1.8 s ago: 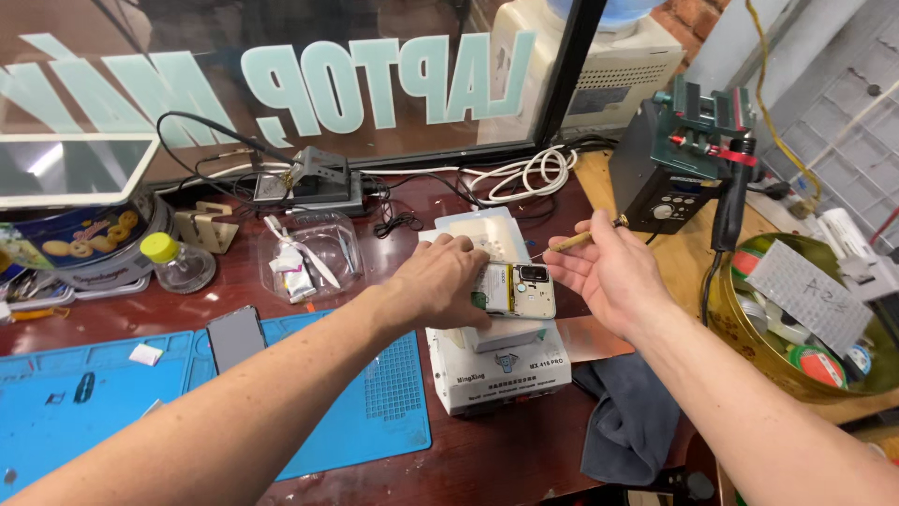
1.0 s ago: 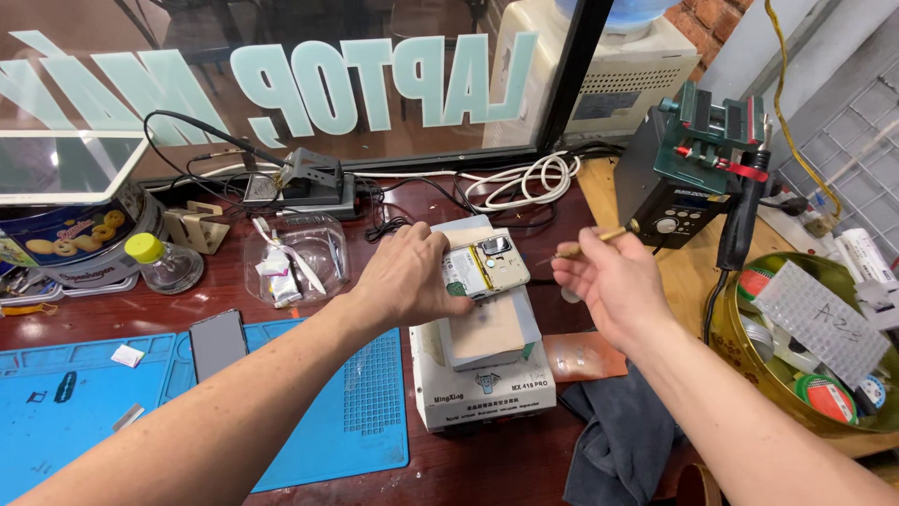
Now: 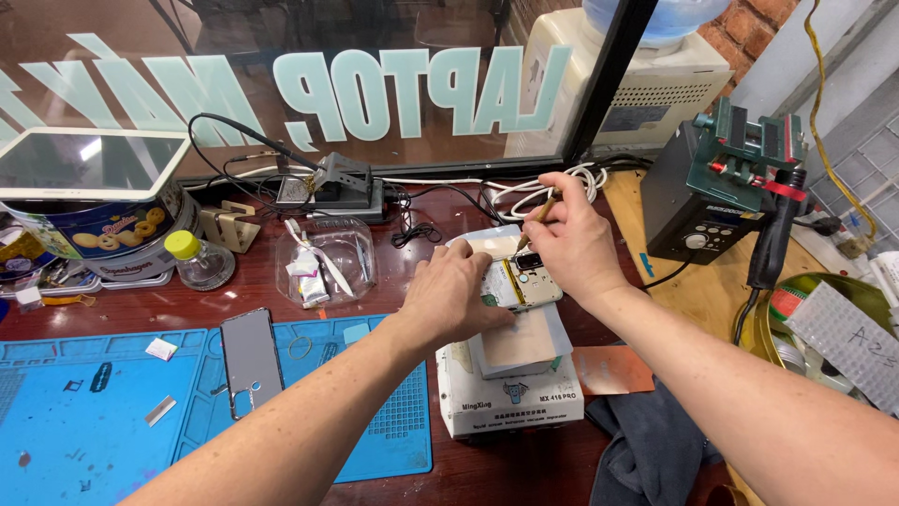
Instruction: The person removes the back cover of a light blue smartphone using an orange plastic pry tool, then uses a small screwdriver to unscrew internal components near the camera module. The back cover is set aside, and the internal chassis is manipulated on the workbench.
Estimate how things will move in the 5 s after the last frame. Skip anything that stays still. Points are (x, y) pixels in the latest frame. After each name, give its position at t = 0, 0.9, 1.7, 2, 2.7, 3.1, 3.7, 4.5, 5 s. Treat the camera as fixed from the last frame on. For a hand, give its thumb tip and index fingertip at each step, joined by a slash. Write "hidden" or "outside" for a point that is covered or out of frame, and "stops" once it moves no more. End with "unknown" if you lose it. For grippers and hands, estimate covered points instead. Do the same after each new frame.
small brass screwdriver: (539, 216) (516, 230) (519, 234) (518, 230) (518, 237) (527, 222) (527, 229) (533, 232) (552, 246)
left hand: (506, 323)/(486, 265) (424, 278)/(434, 281) (423, 277)/(438, 284) (434, 287)/(436, 286) (492, 267)/(497, 259) (490, 260)/(486, 257) (334, 320)/(334, 319) (331, 323)/(341, 315) (473, 262)/(471, 247)
right hand: (525, 223)/(539, 182) (515, 243)/(507, 229) (514, 231)/(505, 216) (513, 227)/(507, 217) (521, 231)/(502, 222) (519, 215)/(508, 203) (524, 216)/(523, 206) (532, 215)/(530, 205) (545, 229)/(541, 219)

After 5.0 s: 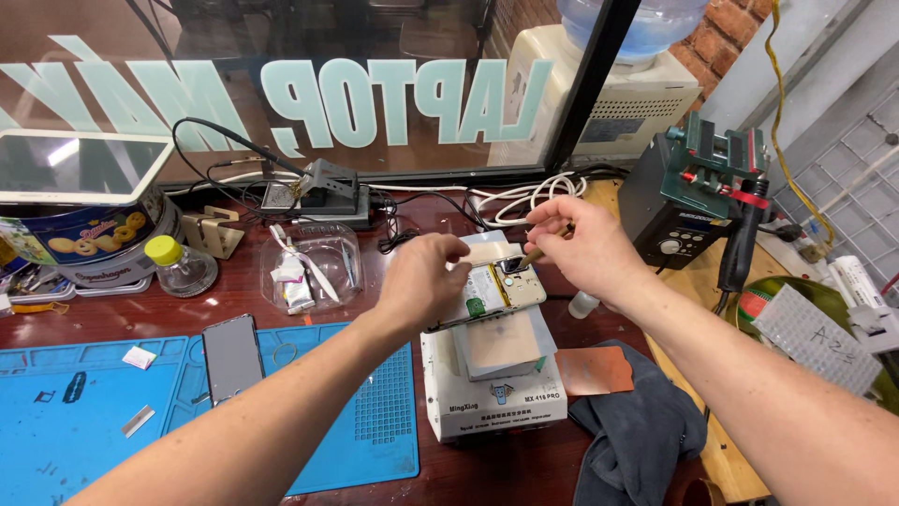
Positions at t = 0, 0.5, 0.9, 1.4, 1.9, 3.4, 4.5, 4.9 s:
small brass screwdriver: (542, 249) (539, 252) (515, 260) (511, 260) (513, 257) (494, 244) (550, 250) (530, 240)
left hand: (466, 264)/(464, 251) (507, 316)/(487, 283) (504, 316)/(481, 286) (507, 309)/(483, 288) (504, 307)/(485, 287) (315, 332)/(334, 313) (516, 313)/(485, 279) (515, 313)/(486, 280)
right hand: (536, 233)/(532, 223) (531, 240)/(525, 231) (514, 245)/(516, 238) (499, 237)/(493, 237) (505, 242)/(499, 237) (495, 238)/(488, 222) (554, 241)/(547, 229) (531, 241)/(526, 234)

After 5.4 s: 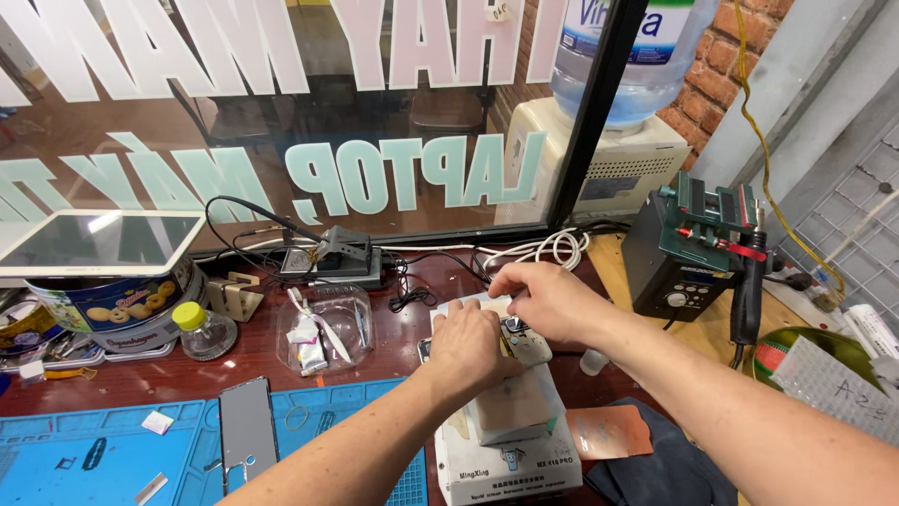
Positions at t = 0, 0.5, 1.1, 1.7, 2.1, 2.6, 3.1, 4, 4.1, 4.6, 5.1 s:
small brass screwdriver: (518, 297) (517, 301) (534, 302) (539, 301) (540, 301) (542, 300) (545, 296) (517, 301) (515, 301) (522, 294) (515, 297)
left hand: (516, 375)/(487, 337) (515, 374)/(486, 334) (516, 375)/(486, 337) (515, 351)/(499, 333) (516, 355)/(497, 342) (514, 356)/(497, 342) (515, 356)/(498, 334) (517, 362)/(497, 325) (518, 365)/(500, 315) (520, 366)/(503, 332) (521, 368)/(503, 341)
right hand: (505, 301)/(492, 293) (517, 295)/(505, 289) (533, 301)/(524, 296) (536, 301)/(527, 291) (539, 301)/(529, 291) (532, 299)/(531, 293) (538, 289)/(539, 284) (509, 291)/(521, 280) (511, 284)/(513, 278) (516, 280)/(499, 274) (505, 279)/(487, 271)

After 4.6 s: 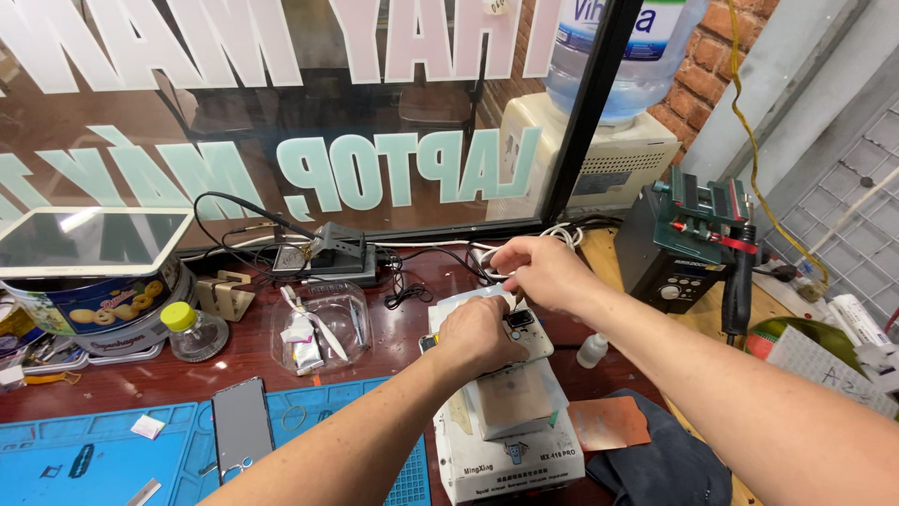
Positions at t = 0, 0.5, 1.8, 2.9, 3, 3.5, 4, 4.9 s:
small brass screwdriver: (521, 288) (515, 290) (527, 281) (553, 283) (552, 283) (553, 286) (535, 292) (535, 290)
left hand: (521, 359)/(503, 326) (522, 361)/(503, 335) (502, 310)/(501, 306) (382, 315)/(384, 309) (423, 301)/(426, 294) (521, 374)/(502, 330) (519, 364)/(500, 334) (522, 367)/(501, 333)
right hand: (516, 274)/(498, 268) (505, 273)/(486, 265) (522, 265)/(515, 261) (549, 275)/(547, 258) (545, 279)/(543, 260) (545, 280)/(540, 262) (533, 282)/(521, 268) (531, 280)/(524, 275)

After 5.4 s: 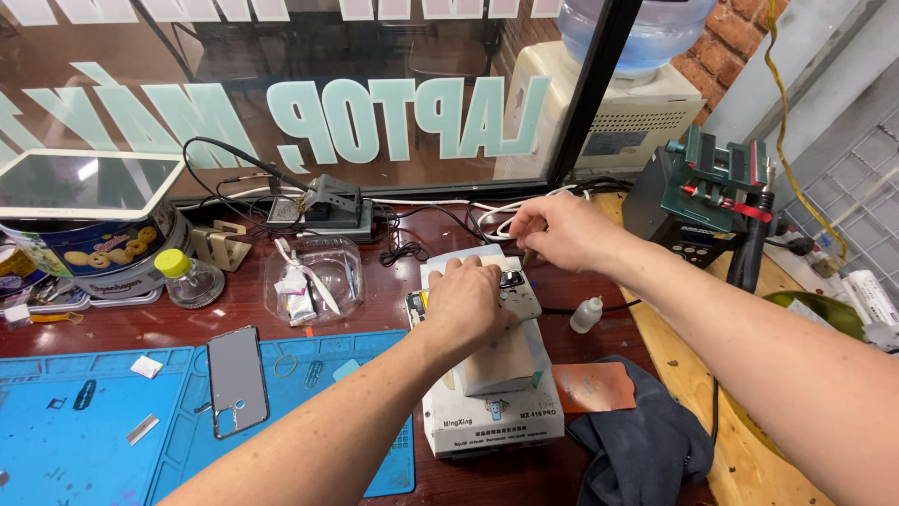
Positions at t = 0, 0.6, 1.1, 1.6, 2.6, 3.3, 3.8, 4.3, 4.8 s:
small brass screwdriver: (534, 250) (553, 250) (558, 254) (540, 258) (530, 253) (527, 254) (536, 245) (544, 254) (542, 258)
left hand: (511, 326)/(494, 293) (509, 290)/(501, 260) (513, 313)/(492, 287) (513, 313)/(492, 286) (514, 312)/(494, 282) (513, 312)/(493, 284) (513, 296)/(496, 269) (495, 295)/(496, 293) (493, 294)/(496, 294)
right hand: (529, 239)/(522, 235) (546, 239)/(539, 232) (546, 250)/(543, 238) (533, 249)/(535, 243) (526, 239)/(507, 234) (530, 249)/(512, 241) (533, 238)/(520, 229) (538, 248)/(523, 240) (536, 250)/(525, 244)

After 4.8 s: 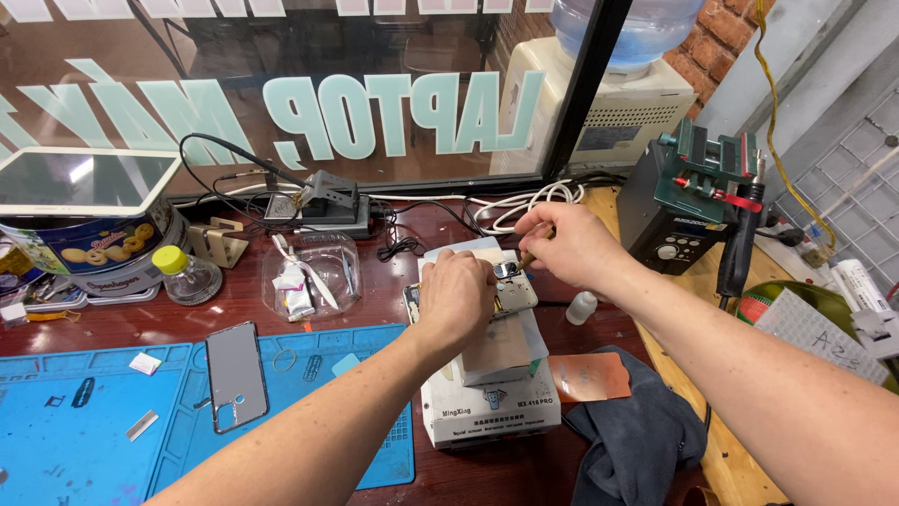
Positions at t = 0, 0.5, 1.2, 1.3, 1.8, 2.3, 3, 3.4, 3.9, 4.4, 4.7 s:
small brass screwdriver: (535, 250) (537, 249) (527, 250) (518, 252) (554, 253) (553, 260) (548, 262) (548, 263) (532, 266) (512, 257) (513, 257)
left hand: (487, 287)/(490, 287) (491, 282)/(493, 285) (277, 344)/(276, 340) (296, 343)/(297, 336) (315, 335)/(321, 325) (495, 306)/(470, 259) (498, 319)/(477, 282) stops
right hand: (529, 243)/(518, 236) (529, 240)/(518, 235) (515, 244)/(510, 235) (506, 245)/(500, 237) (544, 244)/(537, 239) (543, 252)/(537, 242) (542, 252)/(538, 245) (542, 252)/(536, 245) (522, 249)/(519, 242) (506, 246)/(491, 238) (508, 247)/(487, 239)

